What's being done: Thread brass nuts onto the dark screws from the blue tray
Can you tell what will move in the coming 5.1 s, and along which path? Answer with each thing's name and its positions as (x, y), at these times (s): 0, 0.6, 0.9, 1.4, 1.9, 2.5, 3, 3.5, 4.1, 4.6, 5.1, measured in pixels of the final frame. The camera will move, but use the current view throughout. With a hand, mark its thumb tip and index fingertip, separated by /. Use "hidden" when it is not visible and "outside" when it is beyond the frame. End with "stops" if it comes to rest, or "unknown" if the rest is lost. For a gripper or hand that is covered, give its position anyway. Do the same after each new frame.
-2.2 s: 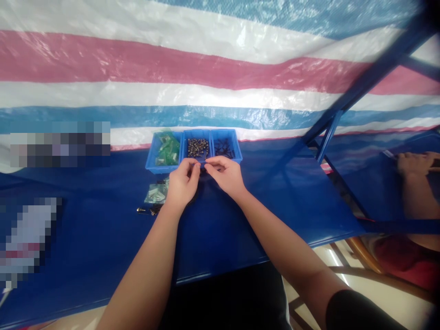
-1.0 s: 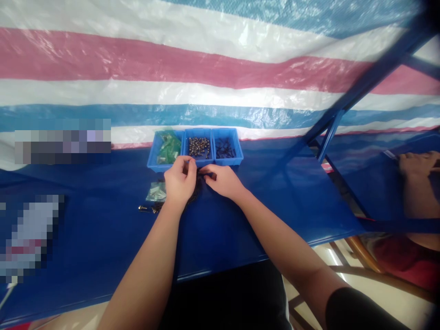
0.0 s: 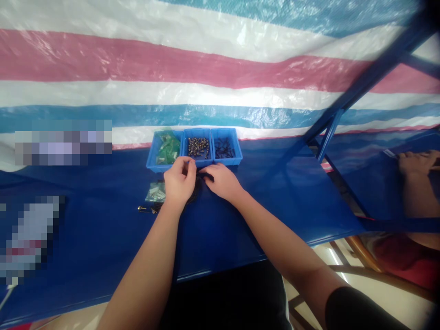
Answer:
small dark screw with brass nut: (202, 175) (203, 164) stops
left hand: (193, 162)/(193, 163) (202, 168)/(203, 163) (202, 167)/(202, 166) (199, 165)/(200, 166) (201, 166)/(201, 162) stops
right hand: (208, 177)/(199, 174) (207, 167)/(204, 163) stops

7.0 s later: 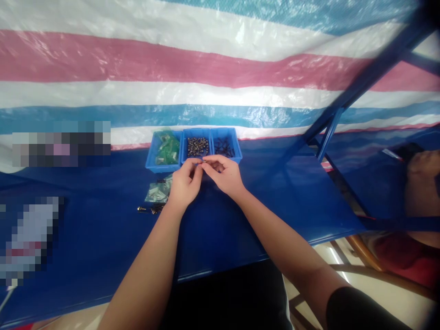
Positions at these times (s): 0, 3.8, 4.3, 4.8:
right hand: (203, 166)/(203, 161) (204, 179)/(199, 178) (203, 180)/(198, 179) (201, 182)/(199, 178)

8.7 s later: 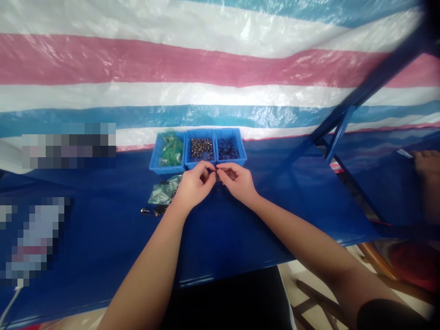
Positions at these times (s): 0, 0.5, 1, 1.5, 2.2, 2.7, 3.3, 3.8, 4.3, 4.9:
small dark screw with brass nut: (217, 170) (216, 170) (217, 170) (216, 170) (212, 165) (210, 163) (208, 166) stops
left hand: (214, 175)/(214, 172) (213, 174)/(213, 173) (214, 172)/(214, 170) (214, 174)/(214, 172) (210, 169)/(210, 165) (207, 167)/(208, 162) (205, 168)/(206, 168) stops
right hand: (219, 173)/(216, 168) (218, 174)/(217, 167) (218, 173)/(218, 167) (218, 173)/(218, 168) (214, 169)/(214, 166) (211, 167)/(212, 163) (210, 170)/(207, 163) (209, 167)/(207, 162) (209, 169)/(204, 164) (209, 171)/(209, 167)

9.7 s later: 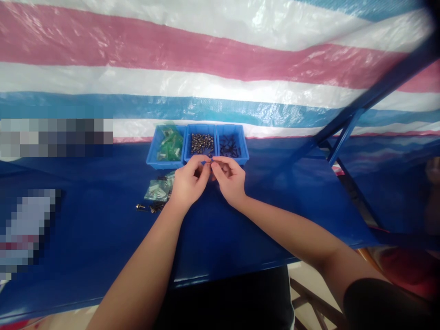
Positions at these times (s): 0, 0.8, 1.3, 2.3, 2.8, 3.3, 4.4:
left hand: (209, 166)/(209, 161) (208, 165)/(208, 161) (208, 166)/(208, 161) (209, 165)/(208, 159) (208, 165)/(208, 161) (193, 156)/(190, 156) (198, 159)/(197, 158)
right hand: (214, 165)/(214, 160) (212, 166)/(214, 159) (214, 165)/(213, 159) (214, 164)/(214, 158) (213, 165)/(214, 160) (205, 173)/(203, 171) (205, 181)/(202, 178)

